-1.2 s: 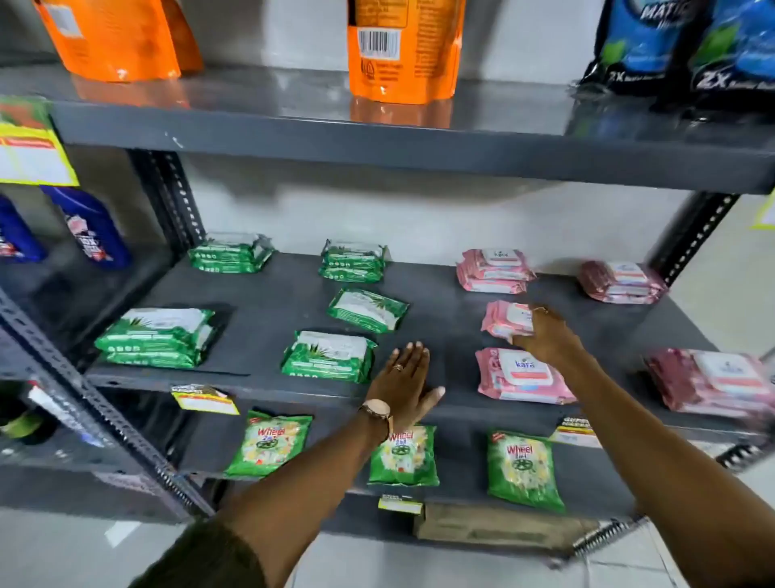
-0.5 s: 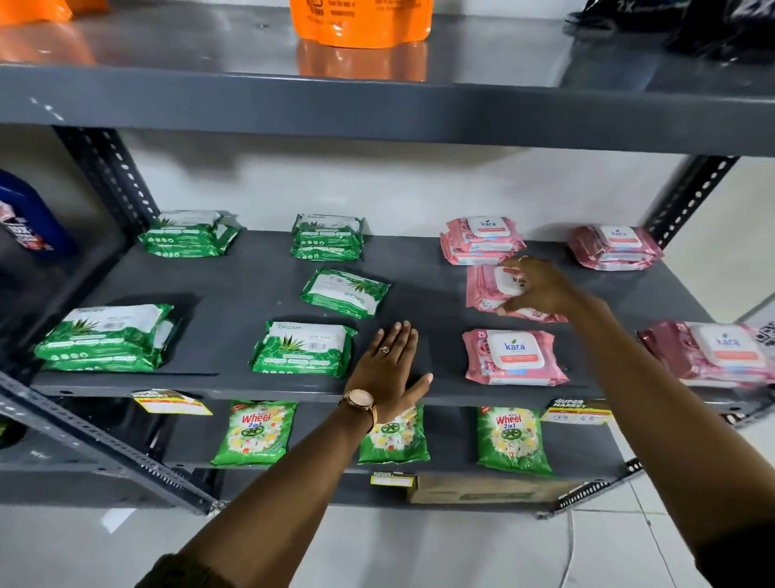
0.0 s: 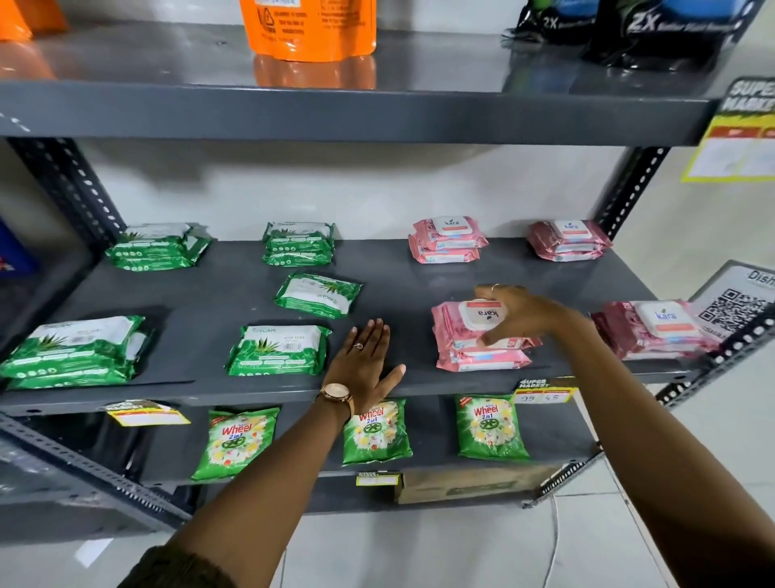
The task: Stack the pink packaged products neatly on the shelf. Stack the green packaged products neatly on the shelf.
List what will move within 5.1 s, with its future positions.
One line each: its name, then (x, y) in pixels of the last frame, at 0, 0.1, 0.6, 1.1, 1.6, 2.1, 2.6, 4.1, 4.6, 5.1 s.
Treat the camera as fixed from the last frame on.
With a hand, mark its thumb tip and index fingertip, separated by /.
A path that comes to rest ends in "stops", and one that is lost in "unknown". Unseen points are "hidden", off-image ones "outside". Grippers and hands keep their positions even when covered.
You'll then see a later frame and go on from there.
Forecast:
green wipes pack: (318, 295) (318, 295) (318, 295) (318, 295) (318, 295) (327, 294) (301, 297) (283, 345) stops
left hand: (400, 365)/(383, 324) (400, 365)/(384, 323) (401, 365)/(384, 324) (401, 363)/(384, 323) (401, 364)/(383, 325) (317, 308)/(333, 266) (299, 320)/(310, 281) (251, 350)/(288, 312) (274, 369)/(267, 340) (287, 364)/(275, 298)
right hand: (480, 344)/(477, 292) (481, 332)/(486, 309) (515, 316)/(467, 299) (485, 345)/(488, 309) (485, 344)/(482, 299) (357, 361)/(379, 327) (358, 364)/(380, 329) (359, 364)/(380, 329) (359, 365)/(380, 330) (358, 363)/(372, 321)

